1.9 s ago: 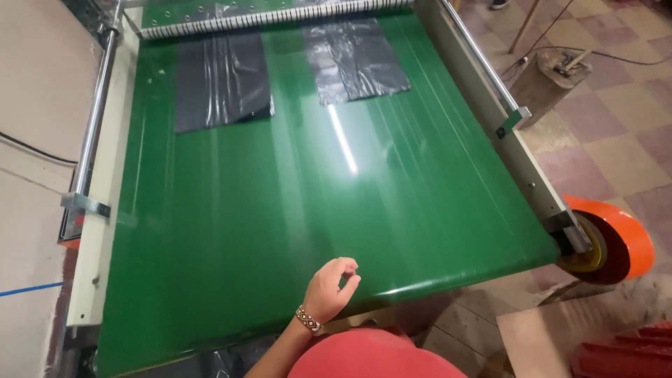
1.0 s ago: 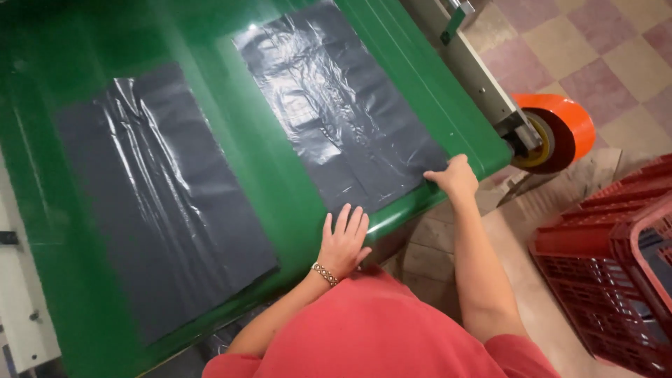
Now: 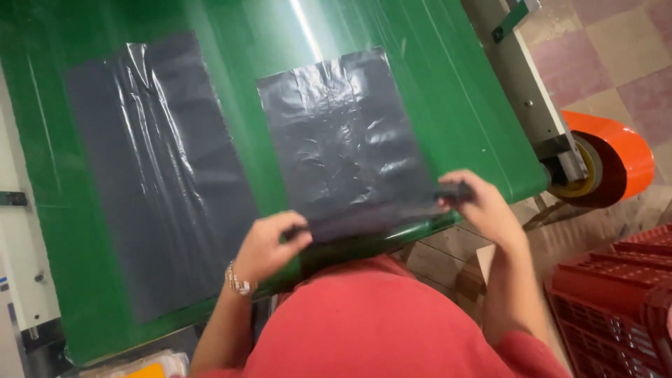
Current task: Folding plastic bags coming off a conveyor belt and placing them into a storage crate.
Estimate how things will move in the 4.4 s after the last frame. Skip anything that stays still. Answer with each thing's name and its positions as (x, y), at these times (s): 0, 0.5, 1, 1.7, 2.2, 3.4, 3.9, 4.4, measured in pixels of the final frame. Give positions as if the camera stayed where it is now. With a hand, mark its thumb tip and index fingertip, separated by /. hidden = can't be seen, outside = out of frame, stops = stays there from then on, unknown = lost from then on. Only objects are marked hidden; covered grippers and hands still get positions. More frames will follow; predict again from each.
dark gray plastic bag: (344, 152) (339, 128) (337, 121) (338, 148) (343, 157) (370, 166) (383, 165) (375, 164)
dark gray plastic bag: (160, 173) (160, 173) (160, 173) (160, 173) (160, 173) (160, 173) (160, 173) (173, 192)
left hand: (310, 236)/(307, 225) (277, 104)/(265, 105) (296, 101)/(283, 90) (243, 130)/(288, 128) (337, 159)/(325, 130) (327, 148)/(335, 164) (357, 160)/(344, 152) (279, 293)/(243, 257)
right hand: (448, 210)/(438, 188) (375, 73)/(383, 66) (367, 77)/(375, 40) (398, 151)/(390, 146) (345, 170)/(346, 134) (388, 194)/(384, 206) (414, 178)/(411, 177) (288, 251)/(277, 231)

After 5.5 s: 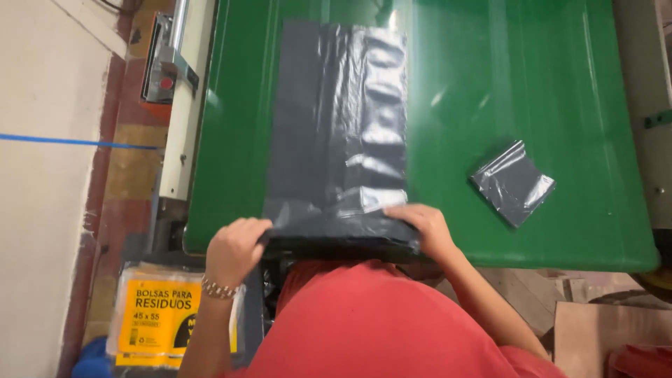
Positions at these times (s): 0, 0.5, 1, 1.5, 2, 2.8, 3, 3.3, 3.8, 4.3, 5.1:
dark gray plastic bag: (338, 142) (355, 135) (354, 126) (356, 134) (345, 153) (350, 151) (368, 171) (377, 169) (372, 166) (482, 186) (498, 176)
left hand: (261, 240)/(272, 224) (292, 79)/(288, 75) (297, 56)/(289, 53) (290, 87)/(327, 99) (297, 153)/(278, 121) (307, 172)/(299, 174) (341, 220)/(331, 214) (345, 133)/(353, 163) (370, 150)/(356, 141) (480, 168)/(468, 157) (506, 168)/(496, 149)
right hand: (394, 224)/(387, 216) (418, 122)/(422, 120) (397, 77)/(413, 53) (398, 94)/(400, 88) (400, 176)/(396, 171) (375, 196)/(366, 170) (343, 217)/(337, 203) (382, 206)/(375, 205) (393, 178)/(388, 179) (512, 206)/(556, 193) (529, 204)/(577, 187)

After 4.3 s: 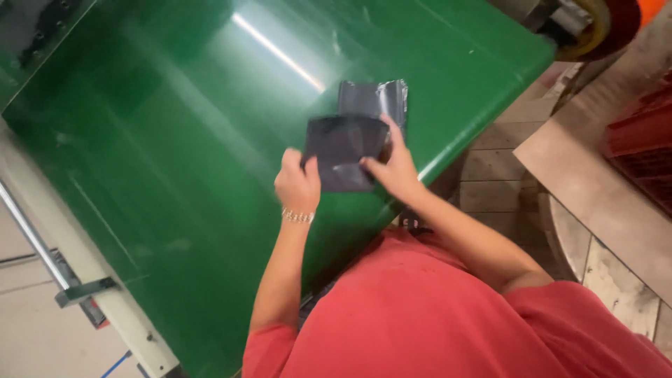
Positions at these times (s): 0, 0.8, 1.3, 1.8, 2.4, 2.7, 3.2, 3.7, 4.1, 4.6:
dark gray plastic bag: (344, 153) (372, 115) (451, 117) outside outside outside outside outside outside outside
left hand: (313, 157)/(301, 157) (356, 113)/(334, 109) (443, 109)/(432, 100) (444, 137)/(441, 120) (670, 131)/(668, 116) outside outside outside outside outside
right hand: (362, 160)/(385, 114) (393, 126)/(409, 79) (460, 107)/(453, 81) outside outside outside outside outside outside outside

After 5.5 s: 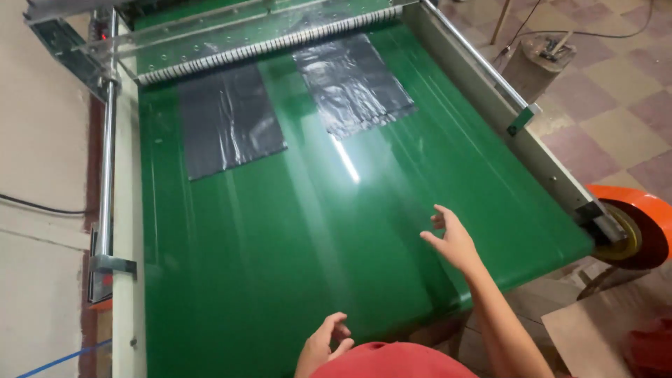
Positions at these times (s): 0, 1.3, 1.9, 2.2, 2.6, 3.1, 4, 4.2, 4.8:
dark gray plastic bag: (354, 84) (407, 175) (399, 218) (385, 210) (377, 206) (378, 200) (392, 230) (395, 230) (400, 229)
left hand: (351, 340)/(347, 319) (400, 275)/(407, 260) (353, 245)/(349, 245) (334, 195)/(327, 196) (336, 189)/(323, 182) (389, 224)/(383, 210) (341, 261)/(344, 245) (343, 258)/(349, 253) (373, 273)/(367, 277)
right hand: (423, 236)/(437, 209) (486, 201)/(498, 182) (471, 222)/(462, 211) (416, 177)/(422, 168) (406, 187)/(427, 167) (412, 175)/(413, 166) (447, 225)/(436, 210) (454, 222)/(443, 216) (415, 270)/(402, 243)

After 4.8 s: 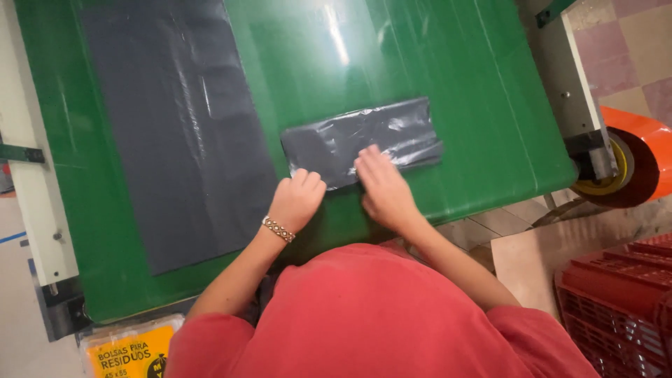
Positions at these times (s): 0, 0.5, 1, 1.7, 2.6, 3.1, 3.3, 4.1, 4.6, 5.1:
dark gray plastic bag: (362, 142) (391, 141) (397, 133) (398, 130) (393, 133) stops
dark gray plastic bag: (181, 128) (181, 128) (181, 128) (188, 136) (185, 130) (185, 168) (203, 177) (221, 155) (217, 179) (214, 176)
left hand: (323, 189)/(317, 193) (358, 116)/(369, 139) (369, 128)/(355, 131) (304, 245)/(279, 211) (190, 249)/(184, 235) (123, 288)/(125, 280) (99, 203)/(97, 195) (143, 136)/(126, 130) (87, 187)/(127, 175) (157, 237)/(151, 231)
right hand: (372, 190)/(361, 159) (407, 169)/(398, 179) (422, 142)/(433, 145) (346, 165)/(341, 147) (235, 219)/(235, 214) (281, 236)/(276, 236) (254, 176)/(251, 174) (223, 92)/(231, 71) (246, 185)/(233, 182) (221, 206)/(205, 192)

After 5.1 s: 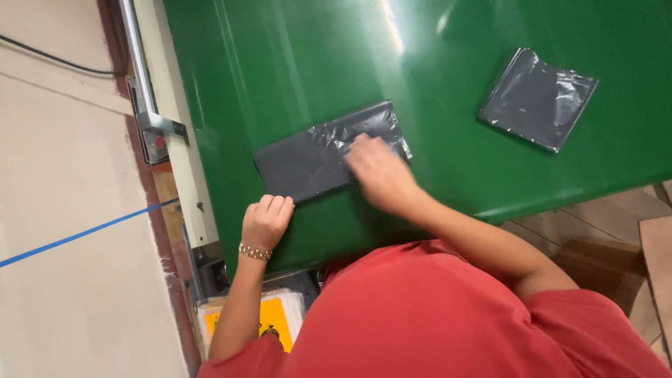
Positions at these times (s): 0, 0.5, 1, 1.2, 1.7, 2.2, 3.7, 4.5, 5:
dark gray plastic bag: (331, 152) (366, 162) (367, 150) (415, 146) (541, 94) (530, 97) outside outside outside
left hand: (293, 206)/(288, 200) (327, 144)/(342, 171) (348, 145)/(335, 143) (392, 151)/(378, 147) (521, 77)/(503, 80) (518, 83)/(497, 72) outside outside outside
right hand: (361, 175)/(348, 160) (378, 198)/(368, 197) (383, 159)/(378, 161) (437, 156)/(449, 142) (564, 100)/(600, 84) (546, 101)/(583, 75) outside outside outside

